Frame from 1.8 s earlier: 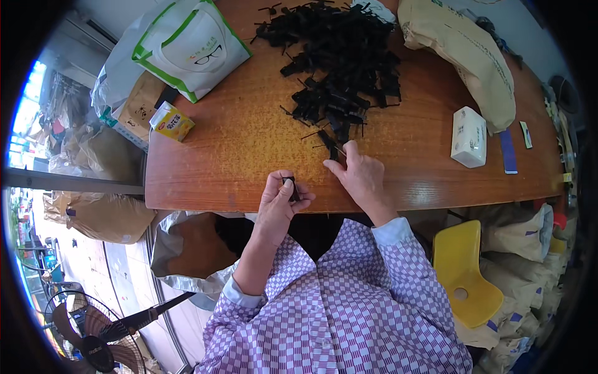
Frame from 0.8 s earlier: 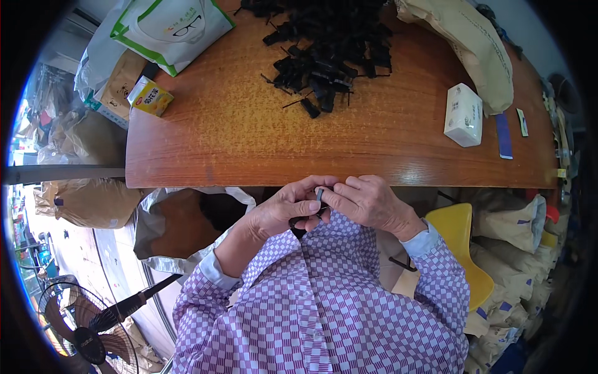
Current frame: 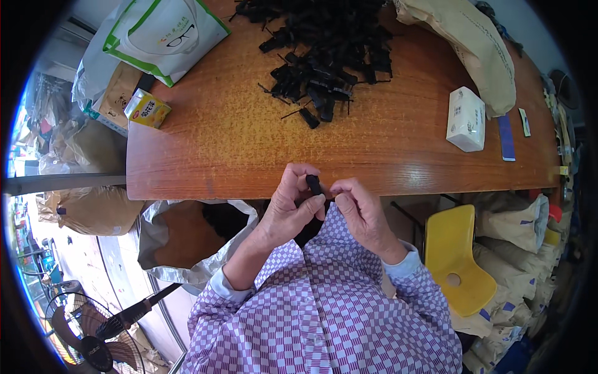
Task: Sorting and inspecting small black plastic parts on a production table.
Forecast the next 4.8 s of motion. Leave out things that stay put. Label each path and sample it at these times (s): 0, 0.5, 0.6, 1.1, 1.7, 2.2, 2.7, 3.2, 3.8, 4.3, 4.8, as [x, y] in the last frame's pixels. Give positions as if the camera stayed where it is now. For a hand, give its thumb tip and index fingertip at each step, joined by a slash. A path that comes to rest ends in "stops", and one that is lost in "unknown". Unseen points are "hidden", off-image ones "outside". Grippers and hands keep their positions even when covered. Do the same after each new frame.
small metal blade tool: [329, 199] [321, 185] [321, 184] [333, 178] [356, 177] [327, 180] [300, 175] [317, 120] [312, 159] [306, 201] [292, 195]
small black plastic part: [314, 185] [312, 183] [312, 183] [308, 170] [338, 196] [319, 178] [299, 175] [212, 226] hidden hidden hidden
small black plastic part: [309, 118] [309, 118] [309, 118] [309, 118] [309, 118] [309, 118] [309, 118] [309, 118] [300, 197] [294, 195] [289, 193]
left hand: [324, 199]/[319, 175] [316, 190]/[314, 174] [317, 190]/[314, 174] [317, 178]/[314, 165] [335, 197]/[348, 174] [314, 189]/[318, 164] [296, 184]/[296, 161] [214, 230]/[212, 216] [277, 185]/[304, 177] [300, 206]/[299, 185] [290, 197]/[288, 185]
right hand: [337, 197]/[334, 190] [324, 189]/[323, 185] [323, 189]/[322, 184] [337, 183]/[329, 177] [345, 195]/[338, 181] [333, 182]/[317, 172] [303, 180]/[293, 167] [311, 132]/[322, 115] [316, 197]/[305, 183] [312, 204]/[310, 192] [296, 200]/[293, 197]

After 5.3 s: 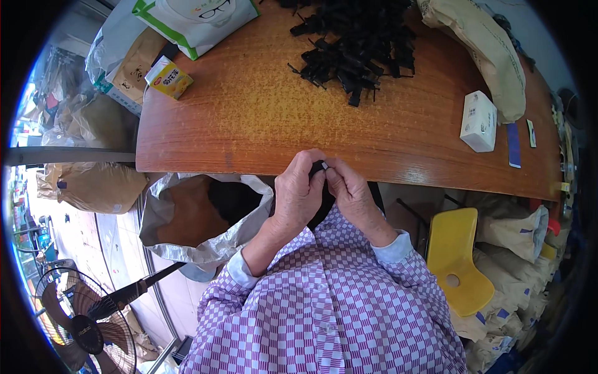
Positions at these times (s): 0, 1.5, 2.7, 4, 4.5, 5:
small metal blade tool: [325, 165] [382, 170] hidden hidden hidden hidden
small black plastic part: [318, 168] [363, 186] [282, 178] hidden hidden hidden
small black plastic part: hidden hidden hidden [347, 186] [336, 174] [319, 202]
left hand: [320, 172]/[319, 157] [365, 185]/[379, 170] [274, 185]/[277, 166] [324, 176]/[350, 166] [339, 186]/[338, 163] [319, 206]/[325, 186]
right hand: [327, 171]/[320, 169] [375, 181]/[367, 176] [321, 159]/[318, 142] [356, 184]/[349, 166] [351, 182]/[342, 166] [327, 204]/[321, 187]

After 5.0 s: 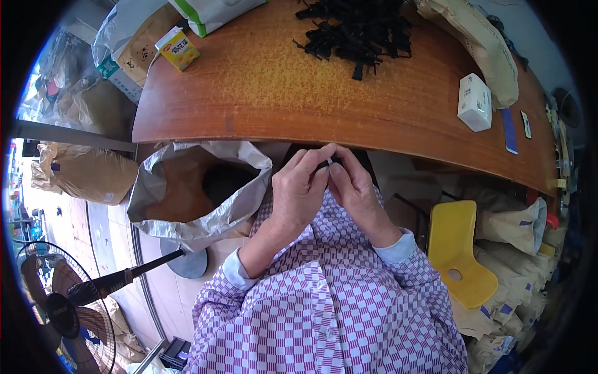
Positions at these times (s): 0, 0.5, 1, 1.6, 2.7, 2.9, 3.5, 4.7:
small metal blade tool: hidden hidden [346, 184] [341, 189] [338, 201] [337, 202] [320, 194] hidden
small black plastic part: [323, 165] [320, 191] [307, 187] [327, 205] [338, 198] [328, 200] [315, 196] hidden
small black plastic part: [358, 72] [358, 72] [358, 72] [358, 72] [358, 72] [358, 72] [358, 72] [336, 194]
left hand: [323, 170]/[330, 146] [318, 196]/[325, 180] [304, 189]/[308, 169] [325, 204]/[334, 185] [340, 207]/[342, 189] [334, 209]/[333, 193] [315, 201]/[311, 186] [313, 183]/[335, 183]
right hand: [331, 166]/[325, 150] [323, 195]/[316, 179] [337, 197]/[333, 194] [336, 196]/[329, 197] [346, 210]/[340, 210] [343, 207]/[337, 207] [321, 200]/[319, 196] [357, 193]/[349, 184]

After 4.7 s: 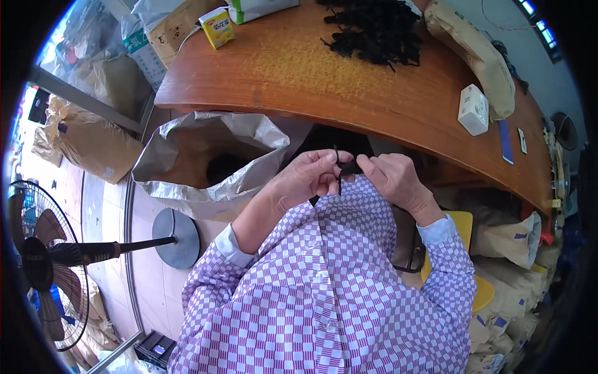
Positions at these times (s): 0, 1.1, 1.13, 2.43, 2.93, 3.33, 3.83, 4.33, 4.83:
small metal blade tool: hidden [340, 174] [340, 174] [356, 168] [340, 178] [333, 170] [396, 69] [427, 88] [370, 150]
small black plastic part: [349, 168] [340, 169] [340, 169] [342, 183] [332, 176] [328, 172] hidden hidden hidden
small black plastic part: hidden hidden hidden hidden hidden hidden hidden [409, 81] [378, 115]
left hand: [331, 151]/[349, 158] [335, 180]/[341, 160] [336, 180]/[342, 160] [340, 184]/[346, 166] [333, 187]/[337, 168] [326, 181]/[327, 162] [225, 154]/[221, 138] [313, 138]/[305, 106] [347, 161]/[350, 127]
right hand: [368, 170]/[363, 158] [345, 179]/[338, 165] [344, 179]/[337, 164] [351, 178]/[347, 178] [344, 183]/[336, 186] [334, 176]/[326, 176] [390, 70]/[401, 70] [420, 95]/[424, 105] [364, 155]/[367, 167]

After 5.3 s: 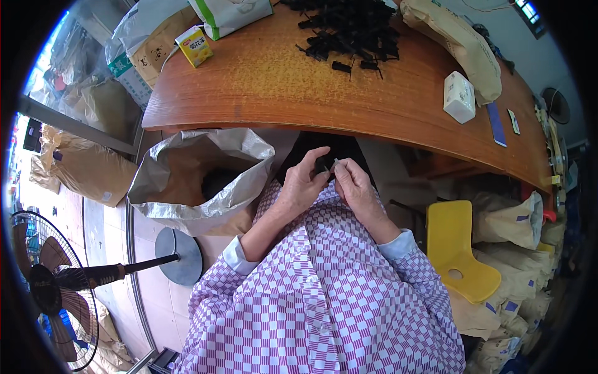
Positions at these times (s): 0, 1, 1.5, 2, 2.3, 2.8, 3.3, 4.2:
small metal blade tool: [335, 165] [330, 170] [325, 173] [337, 171] [345, 170] [350, 172] [336, 171] [313, 170]
small black plastic part: [323, 165] [323, 172] [320, 172] [313, 170] [315, 170] [335, 188] [330, 177] [309, 171]
left hand: [326, 175]/[325, 151] [326, 179]/[323, 161] [322, 177]/[321, 163] [321, 178]/[318, 162] [313, 172]/[317, 152] [335, 189]/[346, 171] [326, 186]/[332, 164] [306, 175]/[312, 156]
right hand: [338, 166]/[333, 175] [332, 175]/[327, 176] [328, 177]/[324, 174] [334, 178]/[328, 172] [338, 179]/[333, 175] [343, 182]/[334, 176] [340, 174]/[331, 172] [319, 170]/[310, 163]

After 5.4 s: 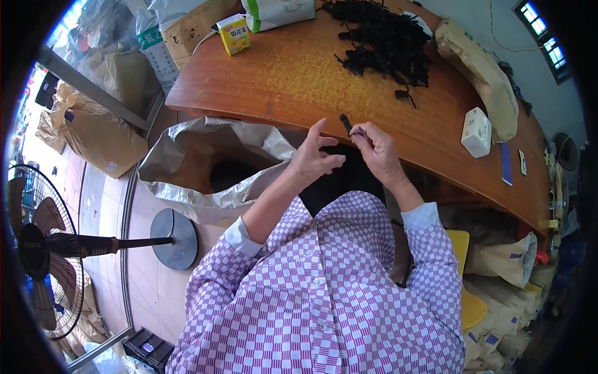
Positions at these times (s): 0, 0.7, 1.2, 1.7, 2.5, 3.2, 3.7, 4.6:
small metal blade tool: hidden [349, 172] [340, 180] [345, 178] [354, 175] [346, 177] [356, 157] [372, 124]
small black plastic part: [347, 123] [340, 175] [334, 180] [324, 166] [341, 187] [346, 174] [254, 157] hidden
small black plastic part: [403, 93] [403, 93] [403, 93] [403, 93] [403, 93] [403, 93] [403, 93] [359, 123]
left hand: [341, 158]/[324, 123] [343, 185]/[343, 169] [334, 188]/[335, 172] [329, 170]/[329, 160] [341, 195]/[352, 178] [341, 184]/[349, 164] [256, 163]/[259, 147] [354, 140]/[360, 112]
right hand: [357, 134]/[356, 132] [347, 179]/[344, 180] [344, 184]/[338, 183] [351, 179]/[344, 178] [346, 184]/[342, 182] [350, 179]/[340, 172] [380, 130]/[386, 121] [369, 128]/[364, 138]

